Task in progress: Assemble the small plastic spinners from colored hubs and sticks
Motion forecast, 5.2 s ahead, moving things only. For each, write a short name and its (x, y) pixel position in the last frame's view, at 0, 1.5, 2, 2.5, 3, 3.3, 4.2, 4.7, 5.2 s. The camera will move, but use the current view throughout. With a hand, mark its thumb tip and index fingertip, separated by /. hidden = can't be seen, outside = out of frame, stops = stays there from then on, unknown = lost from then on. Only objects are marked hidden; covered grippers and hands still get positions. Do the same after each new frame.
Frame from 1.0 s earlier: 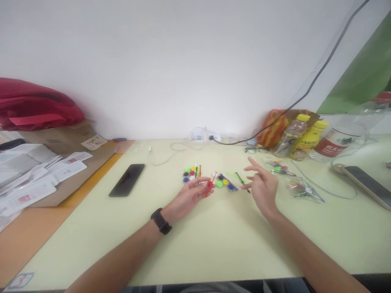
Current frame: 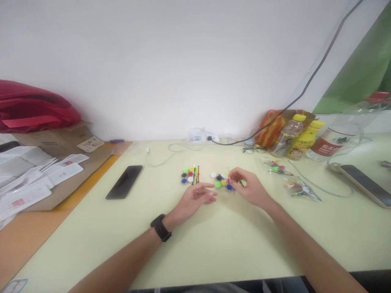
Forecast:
red plastic spinner: (230, 181) hidden (262, 179) stops
green plastic hub: (218, 185) (212, 197) (209, 187) (209, 188) (212, 192) (213, 189) stops
green plastic stick: hidden (239, 174) (231, 174) (208, 187) (213, 192) (215, 194) (214, 192) stops
left hand: (215, 194)/(216, 188) (216, 201)/(217, 196) (215, 194)/(213, 186) (212, 191)/(213, 187) (212, 194)/(211, 194) (212, 193)/(210, 188) (212, 193)/(211, 188) (211, 191)/(209, 186) (210, 190)/(209, 185)
right hand: (232, 181)/(230, 181) (235, 168)/(235, 169) (231, 173)/(228, 170) (217, 189)/(215, 190) (217, 189)/(216, 189) (224, 182)/(219, 175) (216, 192)/(219, 192) (226, 180)/(223, 184) (224, 182)/(221, 181)

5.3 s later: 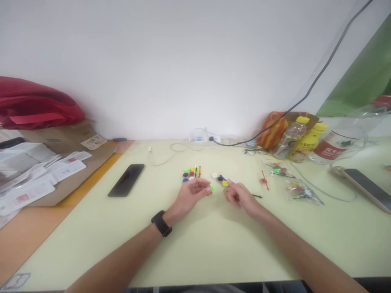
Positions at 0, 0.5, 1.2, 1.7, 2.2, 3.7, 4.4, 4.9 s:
green plastic hub: (212, 188) (213, 188) (208, 182) (208, 182) (212, 184) (251, 172) (253, 175) (253, 175)
green plastic stick: (213, 189) (214, 189) (207, 182) (208, 182) (212, 185) hidden (254, 175) (254, 175)
black plastic stick: (254, 195) (254, 195) (254, 195) (248, 193) (240, 177) (248, 174) (227, 189) (232, 187)
black plastic hub: (220, 178) (220, 178) (220, 178) (220, 178) (220, 178) (220, 178) (217, 185) (214, 196)
left hand: (212, 190)/(210, 185) (212, 191)/(210, 186) (206, 181)/(207, 182) (205, 182)/(207, 183) (208, 185)/(209, 181) (213, 190)/(214, 193) (210, 187)/(211, 187) (216, 202)/(215, 197)
right hand: (228, 181)/(232, 199) (220, 187)/(225, 193) (236, 173)/(239, 179) (250, 195)/(252, 197) (237, 180)/(238, 183) (250, 175)/(247, 174) (221, 191)/(218, 186) (227, 184)/(217, 177)

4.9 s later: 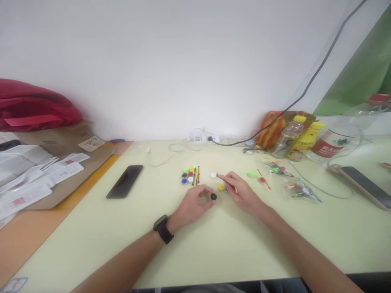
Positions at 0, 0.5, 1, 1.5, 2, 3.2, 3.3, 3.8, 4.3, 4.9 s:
black plastic stick: (230, 186) (218, 187) (209, 192) (210, 193) (208, 196) (214, 192) stops
left hand: (215, 202)/(214, 197) (214, 197)/(213, 190) (216, 196)/(216, 190) (215, 196)/(215, 190) (212, 197)/(212, 195) (211, 192)/(210, 187) (211, 192)/(210, 188) (214, 196)/(213, 190) (211, 190)/(212, 188) (212, 192)/(213, 187)
right hand: (226, 184)/(215, 177) (222, 187)/(215, 189) (216, 195)/(213, 191) (218, 192)/(217, 192) (218, 195)/(217, 198) (226, 183)/(232, 201) (221, 188)/(226, 197) (217, 193)/(218, 191) (223, 187)/(221, 186) (216, 195)/(221, 196)

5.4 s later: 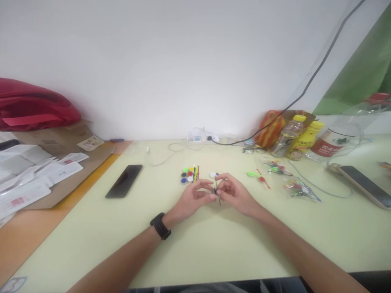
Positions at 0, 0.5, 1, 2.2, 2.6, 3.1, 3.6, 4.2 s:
black plastic stick: (218, 190) (250, 176) (251, 177) stops
black plastic hub: (216, 191) (251, 177) (252, 179) hidden (252, 178) stops
blue plastic stick: (222, 177) (222, 177) (222, 177) (228, 174) (224, 184) (226, 181) (211, 190) (209, 194)
blue plastic hub: hidden (227, 190) (227, 190) (227, 190) (227, 190) (227, 190) (214, 192) (211, 192)
left hand: (215, 196)/(213, 186) (216, 196)/(215, 195) (215, 197)/(215, 197) (217, 200)/(217, 199) (217, 200)/(217, 199) (217, 199)/(216, 198) (216, 198)/(214, 187) (216, 198)/(215, 190)
right hand: (218, 190)/(217, 181) (255, 179)/(253, 183) (253, 179)/(254, 182) (235, 180)/(230, 181) (225, 186)/(224, 189) (230, 187)/(230, 188) (219, 197)/(215, 192) (216, 195)/(218, 198)

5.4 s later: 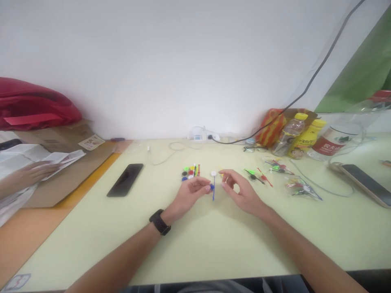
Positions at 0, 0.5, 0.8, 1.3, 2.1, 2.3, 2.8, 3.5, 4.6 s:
right hand: (223, 184)/(218, 174) (222, 185)/(234, 197) (217, 193)/(222, 194) (218, 189)/(217, 185) (222, 186)/(229, 193) (219, 190)/(224, 193) (217, 194)/(219, 195) (227, 181)/(226, 187) (227, 183)/(233, 198)

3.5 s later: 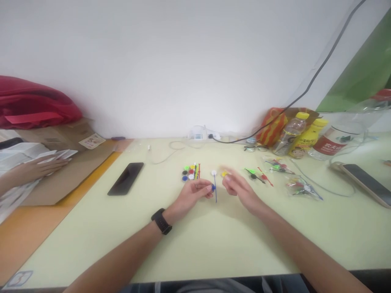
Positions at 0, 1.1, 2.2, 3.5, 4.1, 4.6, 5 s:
right hand: (227, 180)/(226, 186) (228, 182)/(234, 197) (227, 178)/(232, 161) (222, 183)/(229, 164) (222, 179)/(221, 171) (227, 175)/(231, 191) (215, 190)/(216, 185)

